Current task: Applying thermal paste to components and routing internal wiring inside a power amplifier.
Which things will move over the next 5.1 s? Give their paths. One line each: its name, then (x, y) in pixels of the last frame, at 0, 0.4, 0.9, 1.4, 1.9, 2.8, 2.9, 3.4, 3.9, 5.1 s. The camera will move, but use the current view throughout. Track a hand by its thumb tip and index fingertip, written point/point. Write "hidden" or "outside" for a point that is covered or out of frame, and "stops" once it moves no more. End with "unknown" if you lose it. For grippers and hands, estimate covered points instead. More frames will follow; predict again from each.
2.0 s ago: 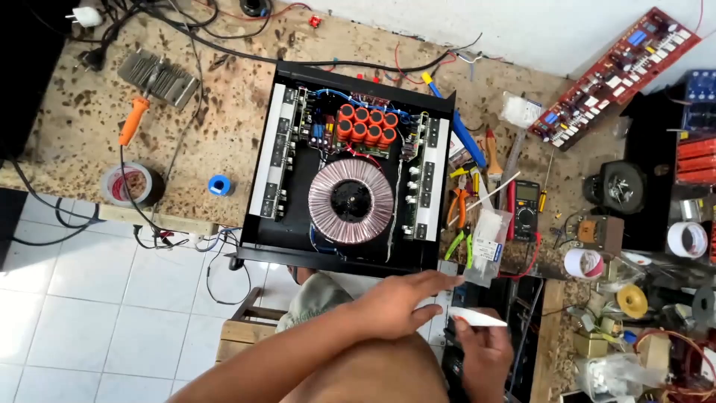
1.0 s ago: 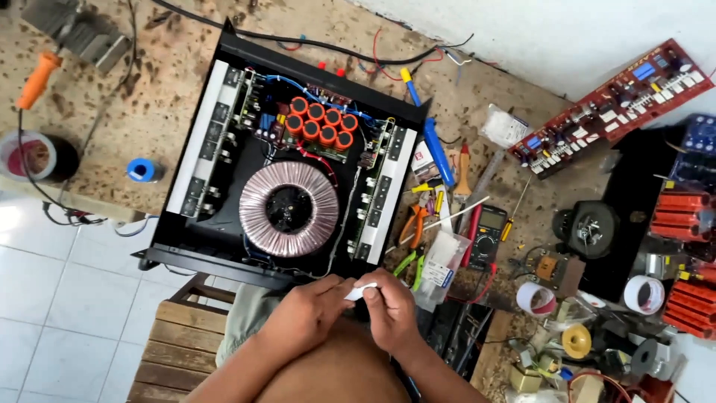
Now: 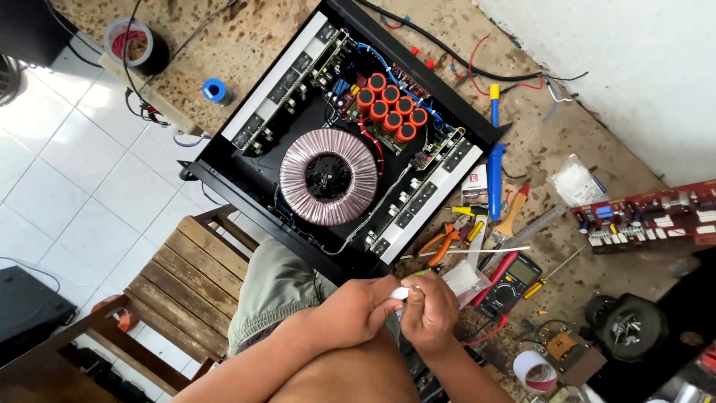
small white squeeze bottle: (398, 293) (402, 286) (422, 277) (422, 269) (393, 242) (414, 149) (460, 83) (453, 56) (448, 36) (448, 36)
small white bottle cap: hidden hidden hidden (527, 183) (534, 147) stops
left hand: (397, 305)/(383, 306) (399, 287)/(392, 303) (425, 285)/(414, 280) (427, 277)/(432, 263) (400, 248)/(406, 234) (320, 123)/(327, 119) (296, 103)/(302, 119) (330, 111)/(327, 109) (328, 112)/(327, 115) (324, 117)/(323, 124)
right hand: (414, 291)/(406, 282) (416, 280)/(402, 278) (449, 266)/(429, 271) (539, 187)/(524, 189) (552, 148)/(561, 141) (397, 147)/(411, 134) (446, 89)/(460, 80) unknown

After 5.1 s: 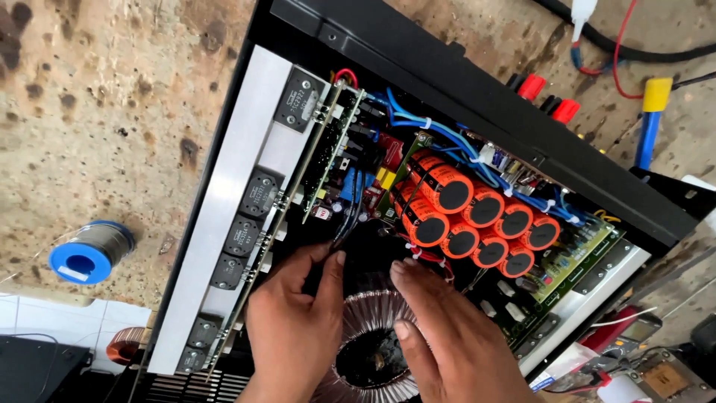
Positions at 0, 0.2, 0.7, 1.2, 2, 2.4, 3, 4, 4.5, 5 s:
small white squeeze bottle: (583, 9) (583, 9) (583, 9) (583, 9) (583, 9) (583, 9) outside outside outside outside
pair of black wires: (346, 227) (346, 224) (352, 221) (348, 225) (359, 225) (358, 229) (353, 245) (340, 243) (336, 231) (337, 230)
left hand: (337, 259)/(333, 251) (337, 256)/(337, 250) (340, 255)/(346, 237) (339, 251)/(334, 239) (352, 244)/(351, 232) (347, 259)/(348, 242) (337, 304)/(329, 268) (330, 294)/(341, 266) (323, 287)/(334, 261) (327, 286)/(336, 263)
right hand: (402, 327)/(395, 270) (382, 317)/(382, 247) (375, 303)/(368, 241) (383, 307)/(371, 242) (383, 306)/(371, 237) (380, 317)/(376, 255) (637, 74)/outside outside outside outside

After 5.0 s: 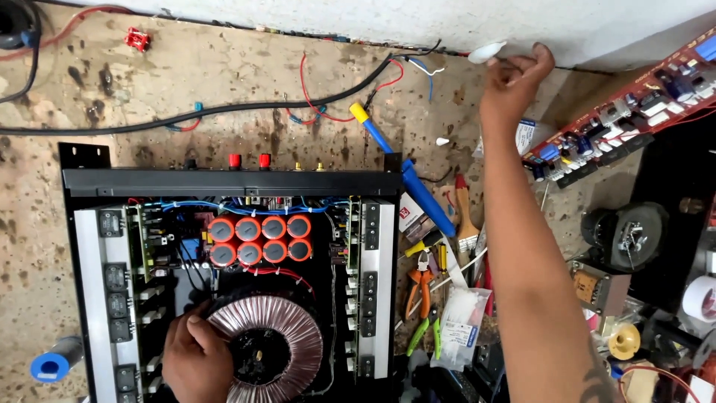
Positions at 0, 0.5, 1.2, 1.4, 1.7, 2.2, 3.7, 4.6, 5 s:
small white bottle cap: (442, 141) (451, 129) (507, 44) stops
left hand: (192, 319)/(210, 304) (193, 321)/(209, 304) (193, 322)/(208, 303) (195, 321)/(210, 304) (195, 324)/(209, 306) (202, 311)/(202, 295) (202, 298)/(217, 289) (207, 299)/(212, 294) (201, 301)/(207, 297)
right hand: (498, 58)/(535, 45) (457, 129)/(457, 119) (518, 36)/(513, 36) (513, 41)/(512, 41) (525, 34)/(520, 42) (540, 121)/(519, 126) (294, 292)/(282, 279) (230, 313)/(221, 288) (220, 318)/(216, 299)

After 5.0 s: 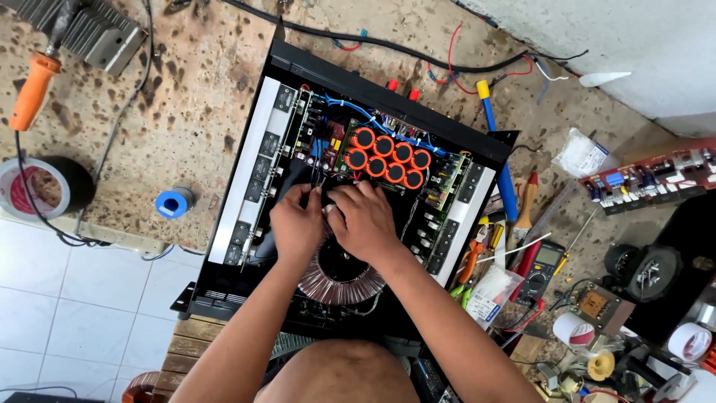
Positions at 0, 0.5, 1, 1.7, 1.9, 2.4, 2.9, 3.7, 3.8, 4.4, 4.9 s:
left hand: (318, 191)/(319, 192) (312, 189)/(310, 187) (305, 195)/(299, 177) (303, 196)/(297, 177) (301, 198)/(295, 177) (299, 195)/(293, 174) (301, 195)/(296, 173) (310, 195)/(309, 178) (316, 194)/(312, 178) (319, 190)/(318, 186) (321, 185)/(319, 180)
right hand: (331, 210)/(329, 195) (337, 213)/(324, 193) (344, 219)/(331, 173) (342, 220)/(327, 167) (342, 220)/(327, 165) (343, 218)/(332, 159) (343, 218)/(333, 159) (342, 214)/(331, 168) (342, 213)/(332, 166) (339, 215)/(336, 173) (337, 219)/(330, 177)

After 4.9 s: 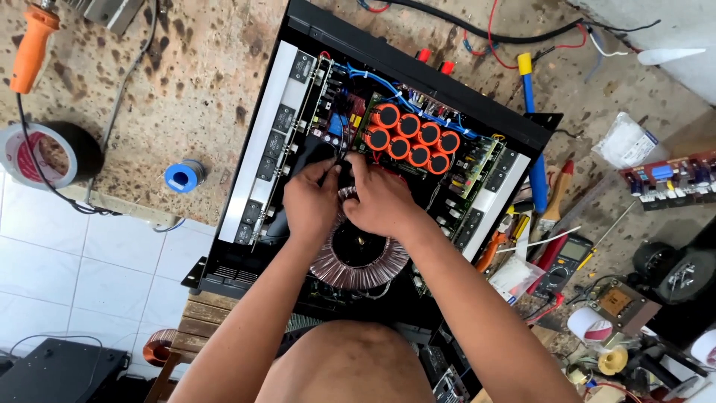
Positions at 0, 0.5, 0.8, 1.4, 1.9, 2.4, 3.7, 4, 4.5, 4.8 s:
left hand: (338, 168)/(336, 162) (337, 168)/(337, 155) (333, 175)/(331, 166) (334, 177)/(333, 181) (334, 174)/(334, 173) (332, 173)/(329, 180) (330, 173)/(329, 177) (330, 175)/(330, 172) (323, 181)/(329, 178) (318, 183)/(323, 182)
right hand: (354, 205)/(348, 159) (352, 207)/(344, 172) (355, 207)/(352, 154) (360, 167)/(349, 154) (355, 150)/(362, 141) (338, 124)/(334, 115) (346, 182)/(336, 178) (351, 185)/(340, 174) (339, 177)/(334, 176) (333, 181)/(330, 180)

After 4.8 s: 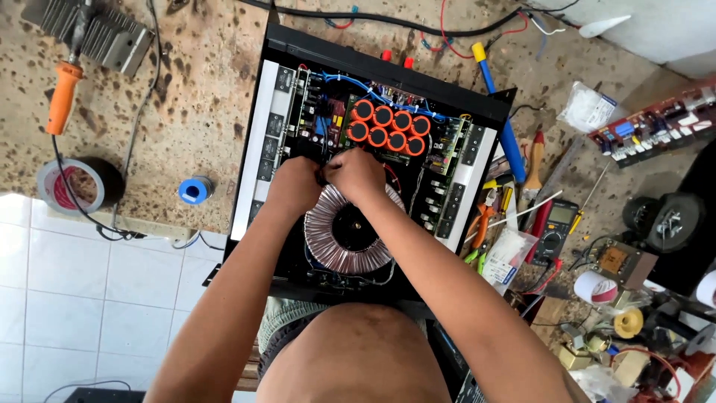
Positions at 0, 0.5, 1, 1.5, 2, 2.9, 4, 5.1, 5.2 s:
small white squeeze bottle: (596, 28) (596, 28) (596, 28) (596, 28) (596, 28) (596, 28) (595, 89) (479, 217) (478, 217)
small white bottle cap: (620, 20) (620, 20) (620, 20) (620, 20) (620, 20) (620, 20) (569, 93) (590, 133) (570, 90)
left hand: (313, 180)/(318, 179) (315, 155)/(321, 153) (318, 164)/(326, 160) (324, 172)/(320, 167) (326, 164)/(320, 162) (331, 169)/(328, 165) (438, 231)/(433, 210) (476, 222)/(482, 205) (476, 221)/(482, 202)
right hand: (325, 171)/(322, 172) (326, 172)/(324, 173) (331, 170)/(326, 171) (391, 184)/(384, 172) (374, 177)/(368, 155) (431, 171)/(426, 154) (595, 88)/(604, 91) (587, 138)/(581, 134) (579, 92)/(578, 88)

